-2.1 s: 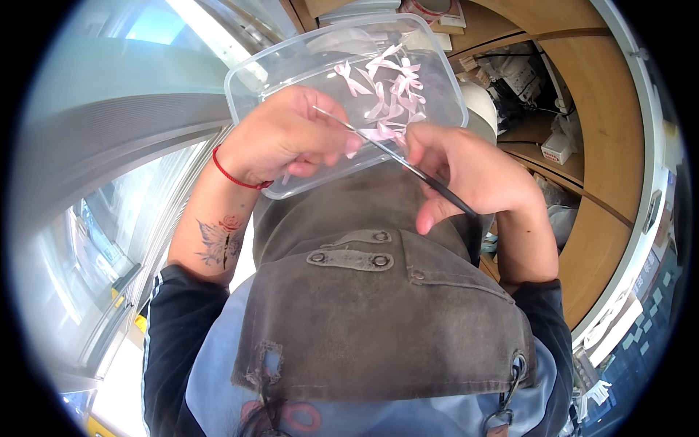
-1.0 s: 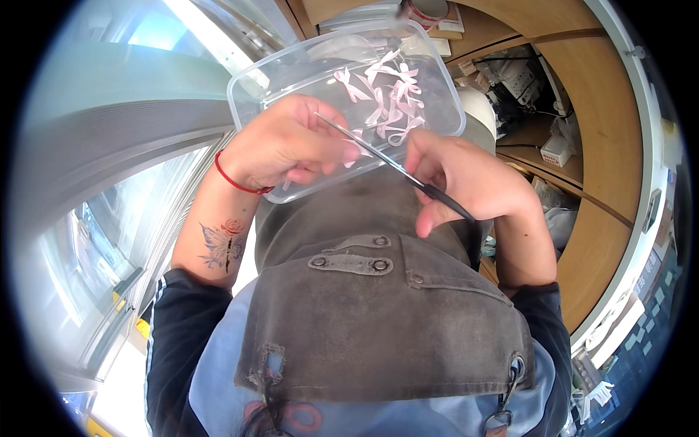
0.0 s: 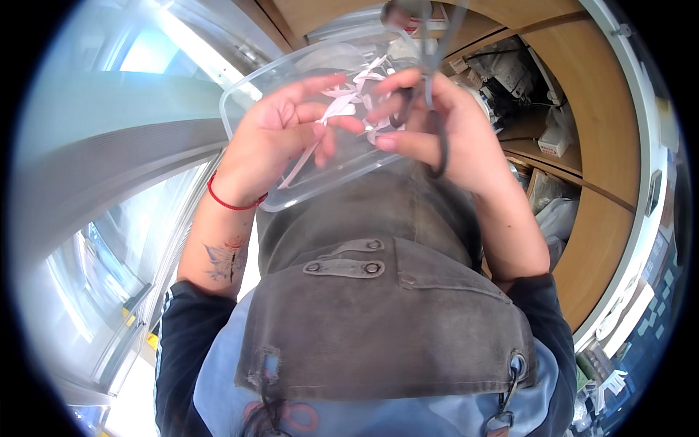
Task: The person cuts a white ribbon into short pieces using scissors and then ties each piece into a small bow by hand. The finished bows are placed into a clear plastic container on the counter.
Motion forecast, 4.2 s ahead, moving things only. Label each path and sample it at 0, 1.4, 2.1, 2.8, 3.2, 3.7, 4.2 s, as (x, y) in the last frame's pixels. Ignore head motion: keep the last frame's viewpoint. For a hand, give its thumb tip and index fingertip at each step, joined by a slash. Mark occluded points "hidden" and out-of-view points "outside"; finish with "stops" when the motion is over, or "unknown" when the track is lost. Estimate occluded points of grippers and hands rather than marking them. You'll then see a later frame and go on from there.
black-handled scissors: (429, 79) (402, 144) (390, 148) (381, 155) (382, 158) (421, 132) (472, 84)
small pale pink ribbon bow: (336, 109) (354, 89) (349, 130) (356, 129) (354, 134) (335, 116) (335, 116)
short pale pink ribbon scrap: hidden hidden hidden (306, 125) (303, 127) (284, 109) (285, 117)
left hand: (328, 122)/(340, 79) (310, 98)/(324, 111) (324, 114)/(332, 126) (333, 132)/(337, 140) (331, 132)/(336, 143) (307, 107)/(315, 120) (277, 119)/(279, 127)
right hand: (380, 142)/(383, 91) (411, 206)/(418, 160) (403, 213)/(413, 159) (398, 228)/(399, 165) (395, 235)/(411, 170) (438, 193)/(404, 140) (433, 107)/(448, 88)

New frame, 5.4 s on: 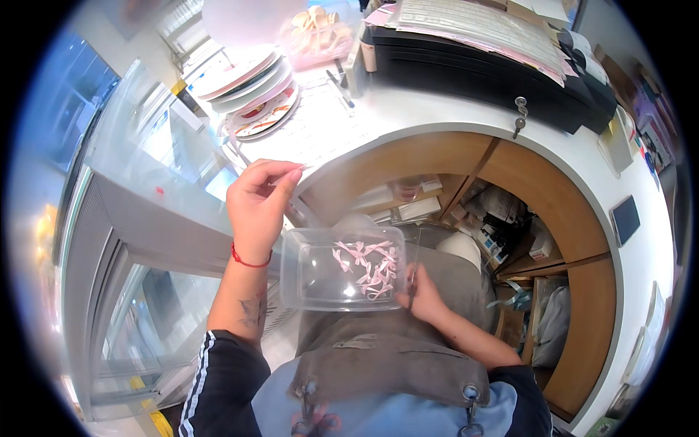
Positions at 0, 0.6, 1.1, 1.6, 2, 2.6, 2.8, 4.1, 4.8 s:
black-handled scissors: (415, 268) (417, 275) (448, 265) (447, 269) (426, 265) (449, 230) (458, 202) (387, 117) (357, 136)
clear plastic container of bows: (343, 268) (349, 268) (368, 272) (372, 271) (349, 265) (354, 259) stops
long pale pink ribbon: hidden hidden hidden hidden hidden hidden hidden (300, 356) (351, 359)
left hand: (297, 174)/(297, 170) (270, 146)/(263, 126) (291, 233)/(284, 213) (311, 255)/(307, 235) (304, 274)/(280, 240) (300, 258)/(290, 239) (263, 155)/(250, 138) (294, 389)/(301, 386) (342, 389)/(343, 396)
right hand: (398, 296)/(409, 279) (400, 295)/(412, 278) (433, 290)/(441, 269) (429, 292)/(439, 269) (412, 271)/(418, 259) (429, 247)/(448, 231) (435, 222)/(461, 210) (384, 139)/(395, 120) (366, 130)/(375, 130)

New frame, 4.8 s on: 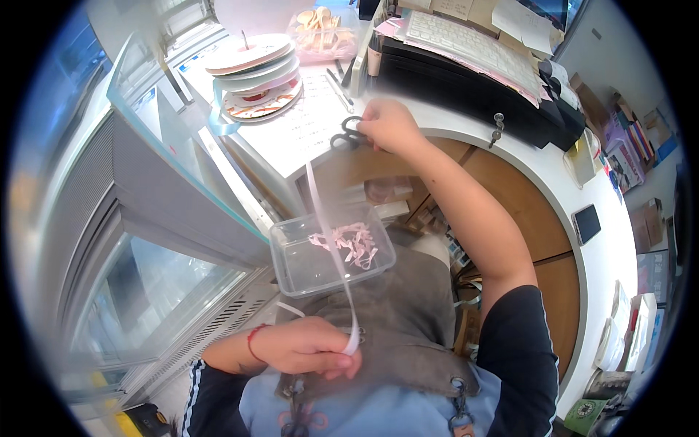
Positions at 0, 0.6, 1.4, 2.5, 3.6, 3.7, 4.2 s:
black-handled scissors: (355, 131) (359, 77) hidden (328, 113) stops
long pale pink ribbon: (354, 333) (376, 324) (323, 246) (387, 282) (377, 258) (383, 258) (344, 257)
left hand: (349, 363)/(347, 374) (369, 349)/(364, 358) (318, 239)/(343, 245) (395, 267)/(385, 260) (354, 259)/(351, 243) (357, 262)/(354, 243) (355, 258)/(353, 255)
right hand: (361, 127)/(368, 128) (375, 64)/(380, 68) (363, 257)/(358, 255) (394, 286)/(394, 289) (402, 259)/(399, 264) (400, 258)/(398, 265) (360, 273)/(361, 260)

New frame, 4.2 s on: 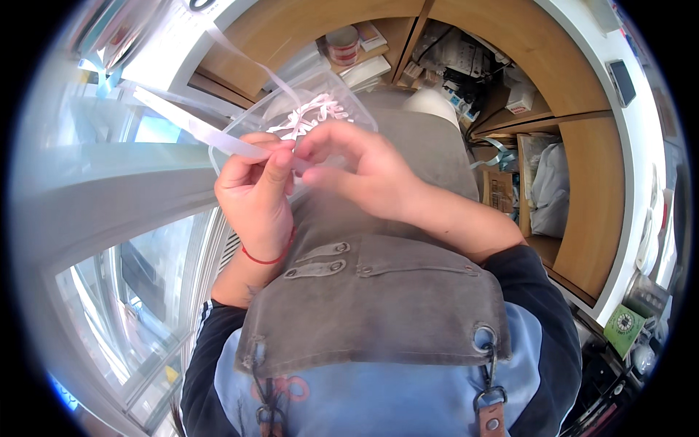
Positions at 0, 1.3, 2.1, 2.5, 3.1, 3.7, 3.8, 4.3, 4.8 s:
long pale pink ribbon: (273, 156) (312, 147) (307, 129) (307, 125) (288, 120) (323, 153) (316, 155) (290, 141) (308, 150)
left hand: (286, 153)/(289, 147) (302, 162)/(306, 150) (299, 144)/(292, 131) (305, 123)/(302, 117) (275, 111)/(268, 105) (293, 151)/(291, 145) (288, 148)/(286, 143) (279, 136)/(291, 135) (304, 148)/(302, 138)
right hand: (307, 172)/(307, 150) (346, 136)/(347, 126) (320, 152)/(314, 138) (322, 143)/(311, 116) (330, 145)/(313, 141) (349, 102)/(320, 106) (353, 111)/(324, 113) (316, 153)/(323, 136) (326, 154)/(323, 149)

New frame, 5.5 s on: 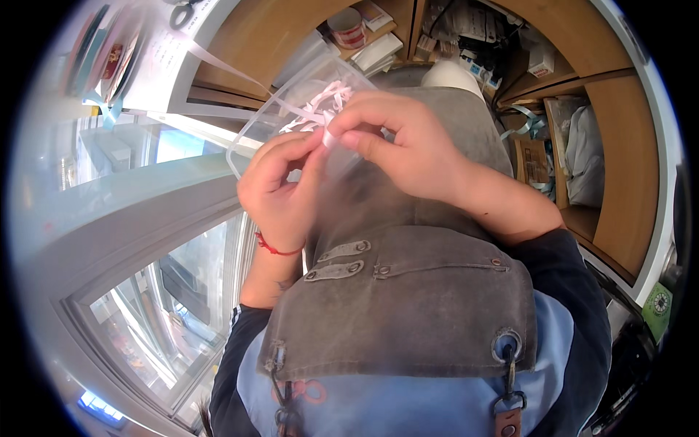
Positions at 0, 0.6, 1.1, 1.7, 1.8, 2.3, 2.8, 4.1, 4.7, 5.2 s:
long pale pink ribbon: (329, 137) (323, 139) (320, 139) (325, 147) (325, 158) (311, 138) (316, 134) (319, 136) (326, 128) (323, 127)
left hand: (317, 143)/(313, 134) (315, 138)/(313, 132) (299, 139)/(298, 137) (310, 141)/(303, 140) (309, 145)/(304, 146) (283, 136)/(277, 134) (297, 139)/(287, 138) (291, 133)/(287, 135) (301, 129)/(296, 132) (296, 130)/(296, 130)
right hand: (349, 141)/(340, 138) (338, 133)/(340, 139) (346, 136)/(345, 134) (344, 147)/(349, 144) (342, 166)/(349, 161) (345, 119)/(339, 124) (335, 122)/(336, 122) (348, 120)/(328, 108) (347, 116)/(343, 116) (348, 120)/(353, 109)

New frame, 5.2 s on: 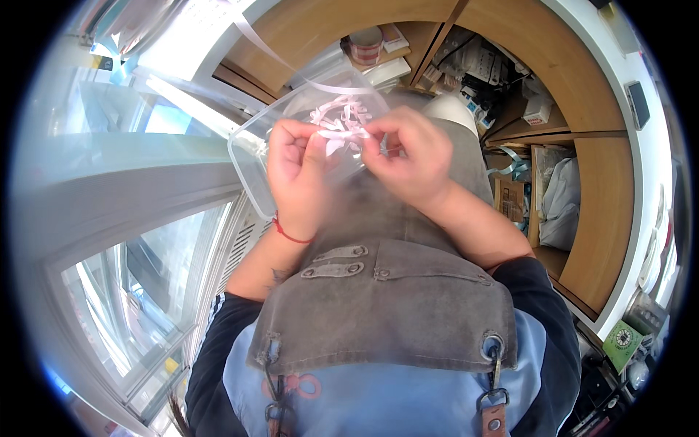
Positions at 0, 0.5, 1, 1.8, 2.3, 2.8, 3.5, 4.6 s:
long pale pink ribbon: (343, 137) (345, 135) (347, 125) (337, 127) (334, 132) (340, 130) (346, 131) (351, 164)
left hand: (316, 134)/(315, 134) (341, 140)/(337, 129) (320, 132)/(330, 126) (312, 126)/(313, 135) (306, 133)/(310, 143) (332, 136)/(322, 112) (338, 145)/(295, 116) (332, 162)/(325, 166)
right hand: (367, 136)/(375, 126) (359, 138)/(365, 130) (368, 122)/(372, 117) (353, 124)/(362, 126) (353, 130)/(366, 131) (345, 134)/(340, 131) (359, 124)/(350, 125) (365, 138)/(357, 137)

